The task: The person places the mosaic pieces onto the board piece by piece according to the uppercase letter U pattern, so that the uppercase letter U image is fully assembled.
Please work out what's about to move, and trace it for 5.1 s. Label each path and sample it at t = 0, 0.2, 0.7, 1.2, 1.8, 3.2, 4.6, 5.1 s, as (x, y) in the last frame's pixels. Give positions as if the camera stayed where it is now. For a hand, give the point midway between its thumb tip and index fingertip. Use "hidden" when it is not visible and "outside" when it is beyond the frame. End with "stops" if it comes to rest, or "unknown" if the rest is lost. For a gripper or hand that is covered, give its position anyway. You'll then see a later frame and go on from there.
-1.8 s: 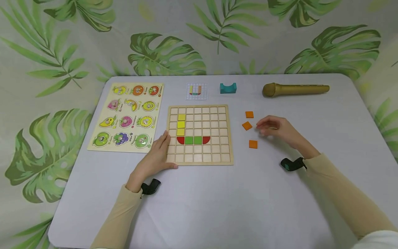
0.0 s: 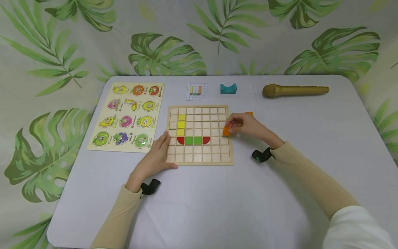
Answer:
orange square mosaic tile: (227, 131) (217, 131) (207, 131) stops
orange square mosaic tile: (247, 126) (247, 126) (247, 126) (247, 126) (247, 126) (244, 126) (206, 125) (206, 125)
right hand: (229, 129) (219, 128) (209, 129) (210, 128) (244, 119) (247, 124) (209, 123) (231, 114)

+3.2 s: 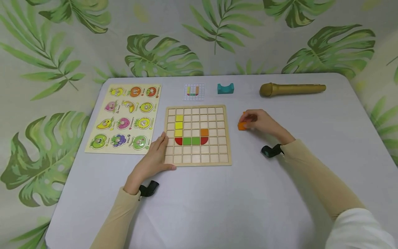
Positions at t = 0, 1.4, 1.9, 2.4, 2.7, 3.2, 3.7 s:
orange square mosaic tile: (242, 126) (204, 125) stops
right hand: (244, 123) (206, 123) (229, 114) (257, 110) (257, 111) (251, 113) (249, 113)

